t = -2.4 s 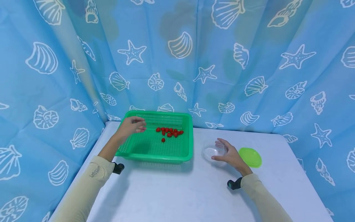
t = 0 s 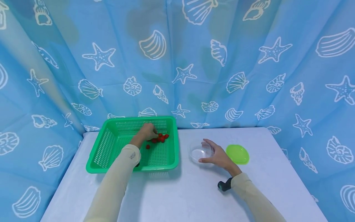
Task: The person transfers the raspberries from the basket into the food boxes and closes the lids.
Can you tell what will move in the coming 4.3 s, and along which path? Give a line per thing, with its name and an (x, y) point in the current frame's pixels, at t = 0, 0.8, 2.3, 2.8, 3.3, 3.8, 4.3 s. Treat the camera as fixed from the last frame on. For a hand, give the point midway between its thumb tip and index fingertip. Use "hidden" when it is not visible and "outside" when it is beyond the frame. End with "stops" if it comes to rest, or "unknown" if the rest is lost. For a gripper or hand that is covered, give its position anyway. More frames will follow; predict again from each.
red raspberry: hidden (154, 132) (190, 132) (202, 142) (205, 147) (207, 149) (210, 150)
left hand: (162, 134) (161, 126) (193, 132) (205, 142) (209, 146) (210, 147) (213, 148)

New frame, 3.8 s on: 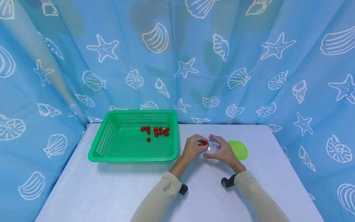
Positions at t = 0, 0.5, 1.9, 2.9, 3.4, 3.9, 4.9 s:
red raspberry: (143, 129) (143, 129) (143, 129) (143, 129) (143, 129) (143, 129) (151, 118)
left hand: (210, 142) (212, 143) (199, 125) (149, 121) (149, 126) (149, 127) (156, 114)

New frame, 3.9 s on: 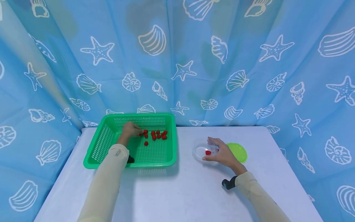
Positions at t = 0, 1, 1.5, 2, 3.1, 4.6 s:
red raspberry: (141, 133) (148, 121) (161, 118) (182, 128) (204, 146) (201, 149)
left hand: (147, 130) (154, 117) (165, 116) (185, 127) (208, 145) (208, 132)

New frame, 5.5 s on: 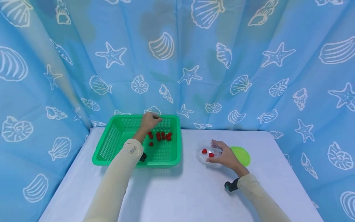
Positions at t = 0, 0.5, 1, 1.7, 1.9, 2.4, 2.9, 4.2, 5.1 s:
red raspberry: (150, 134) (150, 134) (150, 133) (150, 134) (151, 129) (161, 122) (172, 121) (201, 142) (210, 152)
left hand: (165, 119) (152, 128) (155, 132) (155, 133) (156, 130) (165, 122) (176, 121) (204, 141) (213, 151)

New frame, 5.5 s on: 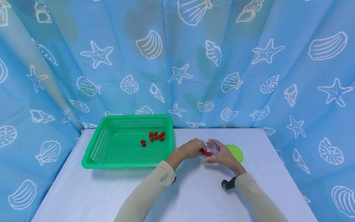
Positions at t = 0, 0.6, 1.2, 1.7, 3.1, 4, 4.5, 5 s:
red raspberry: (151, 134) (151, 134) (151, 134) (151, 134) (151, 134) (150, 135) (152, 127) (157, 120)
left hand: (207, 152) (207, 154) (206, 152) (192, 132) (153, 130) (156, 132) (156, 123) (161, 116)

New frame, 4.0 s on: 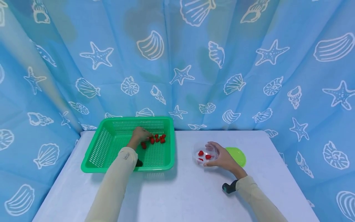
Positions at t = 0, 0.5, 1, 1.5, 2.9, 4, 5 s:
red raspberry: (151, 137) (153, 129) (158, 122) (172, 125) (204, 151) (203, 152) (203, 154)
left hand: (156, 134) (157, 125) (162, 118) (175, 124) (207, 149) (207, 149) (204, 138)

